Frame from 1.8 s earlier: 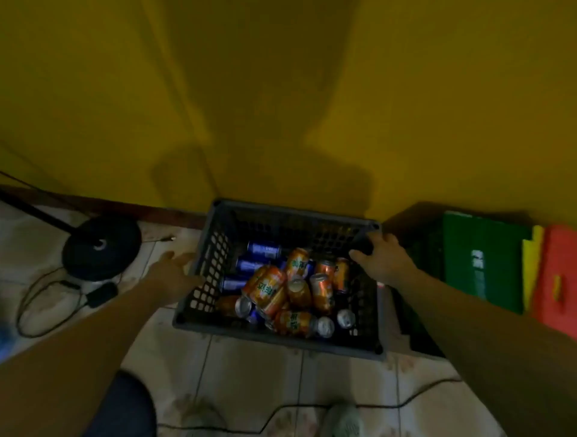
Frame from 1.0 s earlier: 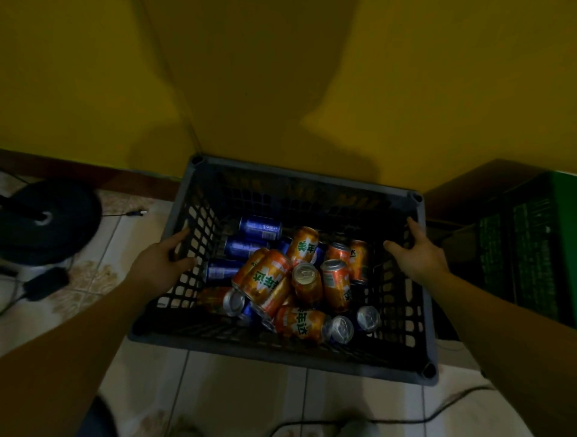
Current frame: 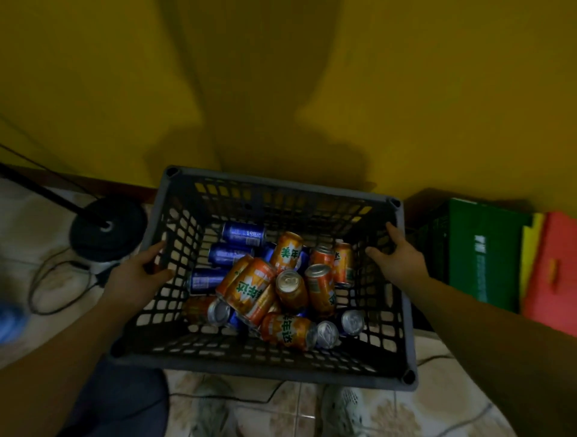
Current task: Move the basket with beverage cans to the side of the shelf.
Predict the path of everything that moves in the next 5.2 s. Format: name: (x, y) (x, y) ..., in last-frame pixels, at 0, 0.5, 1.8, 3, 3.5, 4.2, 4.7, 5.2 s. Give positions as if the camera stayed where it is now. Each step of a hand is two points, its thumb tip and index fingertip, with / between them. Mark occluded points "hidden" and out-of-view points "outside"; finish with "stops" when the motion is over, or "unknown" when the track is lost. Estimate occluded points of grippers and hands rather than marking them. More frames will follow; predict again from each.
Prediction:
black plastic basket: (270, 281) (315, 419) hidden hidden hidden hidden hidden hidden
orange soda can: (251, 286) (251, 426) hidden hidden hidden hidden hidden hidden
orange soda can: (321, 289) outside hidden hidden hidden hidden hidden hidden
orange soda can: (291, 290) outside hidden hidden hidden hidden hidden hidden
orange soda can: (286, 252) (382, 326) hidden hidden hidden hidden hidden hidden
left hand: (172, 272)/(160, 241) (7, 324)/outside unknown
right hand: (367, 245)/(391, 221) outside unknown

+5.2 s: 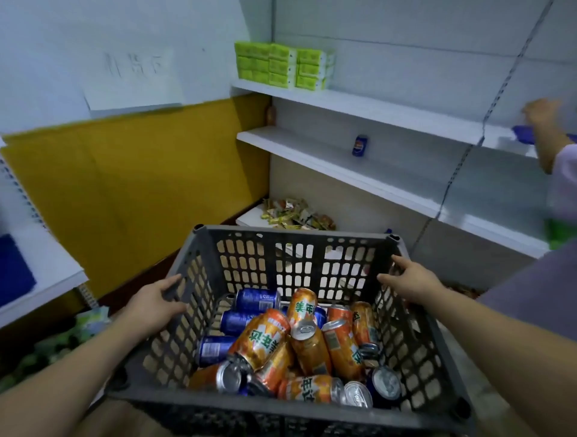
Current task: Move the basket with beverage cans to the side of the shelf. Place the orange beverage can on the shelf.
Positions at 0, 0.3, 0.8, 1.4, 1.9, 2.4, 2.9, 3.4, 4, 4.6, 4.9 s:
black plastic basket: (293, 333) (278, 271) (248, 212) (205, 184) (208, 201) (213, 226) (213, 244) stops
orange soda can: (261, 341) (253, 270) (230, 208) (190, 180) (200, 198) (208, 225) (208, 244) (206, 251) (206, 247) (206, 247) (205, 255)
orange soda can: (343, 349) (314, 280) (277, 212) (229, 178) (225, 187) (228, 212) (225, 232) (221, 238) (224, 238) (224, 238) hidden
orange soda can: (311, 349) (291, 285) (261, 223) (218, 191) (218, 203) (222, 226) (220, 244) (217, 250) stops
orange soda can: (302, 306) (287, 262) (256, 215) (213, 191) (206, 210) (209, 233) (209, 250) (207, 255) stops
left hand: (187, 305)/(180, 274) (196, 249)/(189, 229) (183, 202)/(173, 189) (148, 182)/(136, 172) (165, 207)/(149, 202) (179, 238)/(166, 233) (183, 256)/(170, 254) (183, 263)/(170, 259) (196, 238)/(183, 238) (208, 249)/(203, 249) (210, 255)/(203, 257)
right hand: (375, 273)/(394, 254) (342, 225)/(357, 212) (294, 173)/(303, 165) (240, 149)/(248, 142) (228, 171)/(231, 164) (229, 197)/(228, 190) (226, 217)/(226, 210) (223, 224)/(223, 218) (209, 216)/(211, 212) (211, 232)/(211, 231) (205, 251)/(201, 247)

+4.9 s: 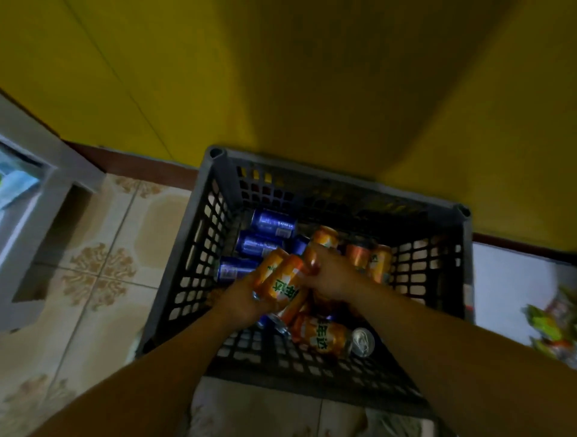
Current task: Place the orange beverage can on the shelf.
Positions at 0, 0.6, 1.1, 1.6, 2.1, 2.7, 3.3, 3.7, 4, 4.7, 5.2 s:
orange soda can: (288, 280) (322, 263) hidden hidden hidden hidden hidden hidden hidden hidden hidden
left hand: (286, 308)/(277, 280) (304, 268)/(306, 232) unknown
right hand: (298, 273)/(313, 242) (326, 293)/(338, 236) unknown

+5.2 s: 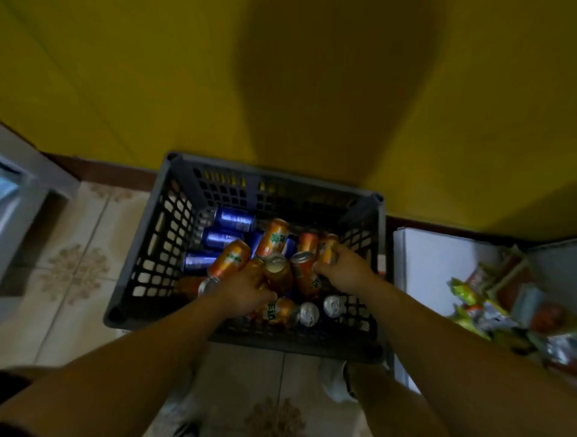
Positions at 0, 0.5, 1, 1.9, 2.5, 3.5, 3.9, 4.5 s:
orange soda can: (307, 274) (306, 267) (357, 179) hidden hidden hidden hidden hidden
left hand: (278, 293)/(276, 267) (278, 278)/(276, 257) (337, 161)/(335, 159) unknown
right hand: (314, 261)/(326, 250) (295, 267)/(309, 250) (356, 194)/(385, 169) unknown

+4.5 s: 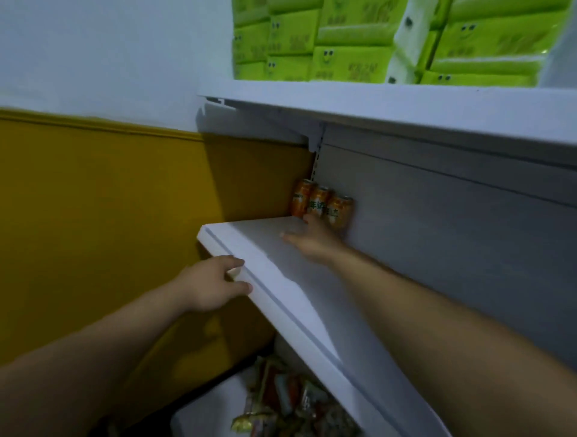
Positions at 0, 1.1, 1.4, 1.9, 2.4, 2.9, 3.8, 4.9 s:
orange soda can: outside outside outside outside outside (236, 308) (359, 247) (357, 225)
left hand: (258, 285)/(243, 257) outside outside outside outside (242, 361)/(222, 281) (334, 295)/(320, 270) (333, 294)/(320, 267)
right hand: (279, 230)/(301, 213) outside outside outside outside/(8, 374) (217, 304)/(245, 264) (347, 252)/(379, 225) (342, 233)/(370, 224)

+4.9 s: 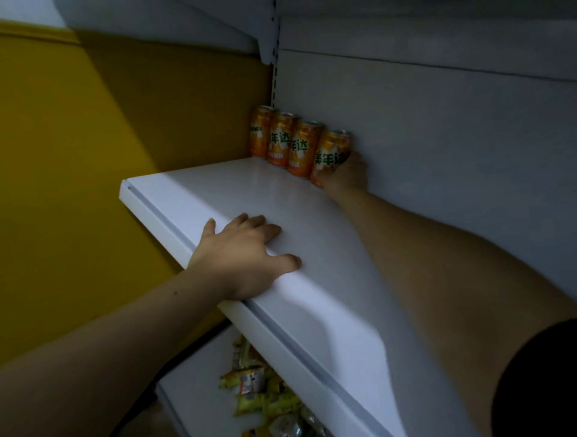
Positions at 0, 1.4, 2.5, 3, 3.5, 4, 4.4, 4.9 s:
orange soda can: outside outside outside outside (179, 273) (365, 239) (350, 190) (352, 172)
left hand: (300, 253)/(283, 219) outside outside outside (142, 365)/(139, 290) (312, 267)/(291, 240) (312, 254)/(291, 225) (312, 251)/(292, 220)
right hand: (312, 171)/(347, 157) outside outside outside (91, 296)/(157, 238) (355, 247)/(389, 200) (340, 186)/(372, 158) (335, 178)/(372, 154)

